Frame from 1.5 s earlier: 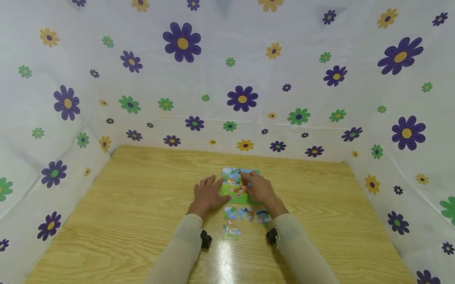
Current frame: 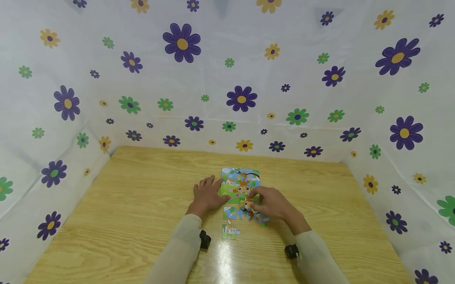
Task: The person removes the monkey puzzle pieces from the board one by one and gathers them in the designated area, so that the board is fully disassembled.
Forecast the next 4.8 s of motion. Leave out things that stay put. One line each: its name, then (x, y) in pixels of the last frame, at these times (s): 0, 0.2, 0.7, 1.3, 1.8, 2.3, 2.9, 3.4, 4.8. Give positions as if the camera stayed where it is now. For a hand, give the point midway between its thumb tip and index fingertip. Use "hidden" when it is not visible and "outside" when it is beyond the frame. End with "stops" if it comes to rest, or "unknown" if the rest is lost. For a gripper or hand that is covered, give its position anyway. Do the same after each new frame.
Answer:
puzzle piece with monkey's body and eye: (247, 204) (247, 208) (250, 217) (249, 232) stops
right hand: (250, 201) (250, 204) (253, 214) (252, 228) (251, 229) (255, 208) (259, 193) (255, 186) (254, 183)

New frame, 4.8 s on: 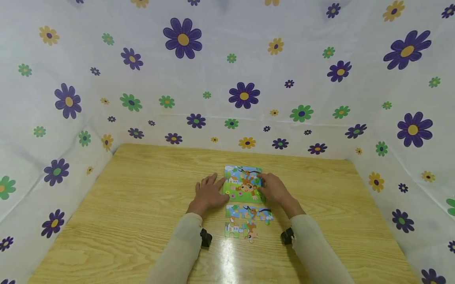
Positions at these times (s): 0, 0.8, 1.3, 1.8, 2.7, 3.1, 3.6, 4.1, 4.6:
puzzle piece with monkey's ear and tree: (255, 183) (255, 184) (257, 187) (261, 194) (268, 221) (268, 230) stops
right hand: (257, 181) (258, 181) (260, 183) (264, 190) (271, 214) (271, 222) (270, 219) (258, 201) (246, 191)

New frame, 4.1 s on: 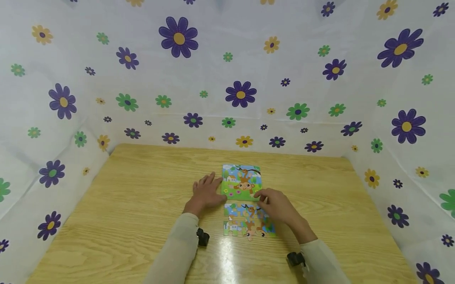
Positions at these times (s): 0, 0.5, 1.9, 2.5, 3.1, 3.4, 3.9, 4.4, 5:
green corner puzzle piece with flowers: (228, 193) (228, 193) (229, 190) (229, 188) (239, 190) (241, 196) (241, 213) (239, 227) (235, 242)
right hand: (256, 199) (244, 190) (235, 189) (235, 185) (244, 183) (248, 191) (247, 204) (244, 218) (240, 232)

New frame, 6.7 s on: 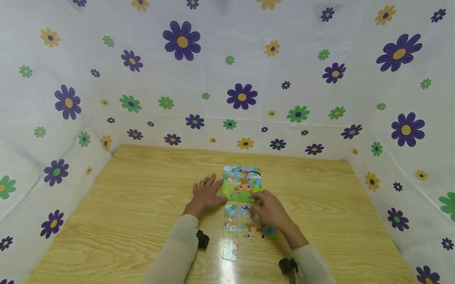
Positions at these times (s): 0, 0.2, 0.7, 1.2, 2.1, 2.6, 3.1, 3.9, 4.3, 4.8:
puzzle piece with monkey's chin and grass: (242, 195) (242, 195) (242, 195) (242, 195) (241, 192) (242, 193) (245, 199) (247, 231) (251, 244) (251, 254)
right hand: (250, 200) (250, 197) (248, 191) (246, 190) (246, 191) (247, 189) (251, 195) (252, 223) (255, 235) (255, 241)

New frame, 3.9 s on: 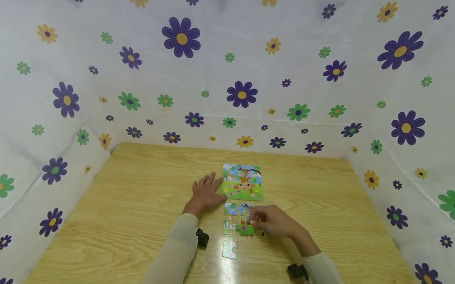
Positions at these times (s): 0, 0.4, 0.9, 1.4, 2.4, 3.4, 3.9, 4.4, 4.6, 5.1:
puzzle piece with monkey's chin and grass: (247, 229) (250, 242) (251, 252) stops
green corner puzzle piece with monkey's hand: (256, 194) (256, 194) (256, 194) (256, 194) (256, 194) (255, 191) (257, 190) (264, 201) (267, 204) (269, 225)
right hand: (252, 221) (255, 233) (255, 239) (256, 220) (257, 189) (257, 189) (259, 188) (264, 197) (267, 201) (271, 219)

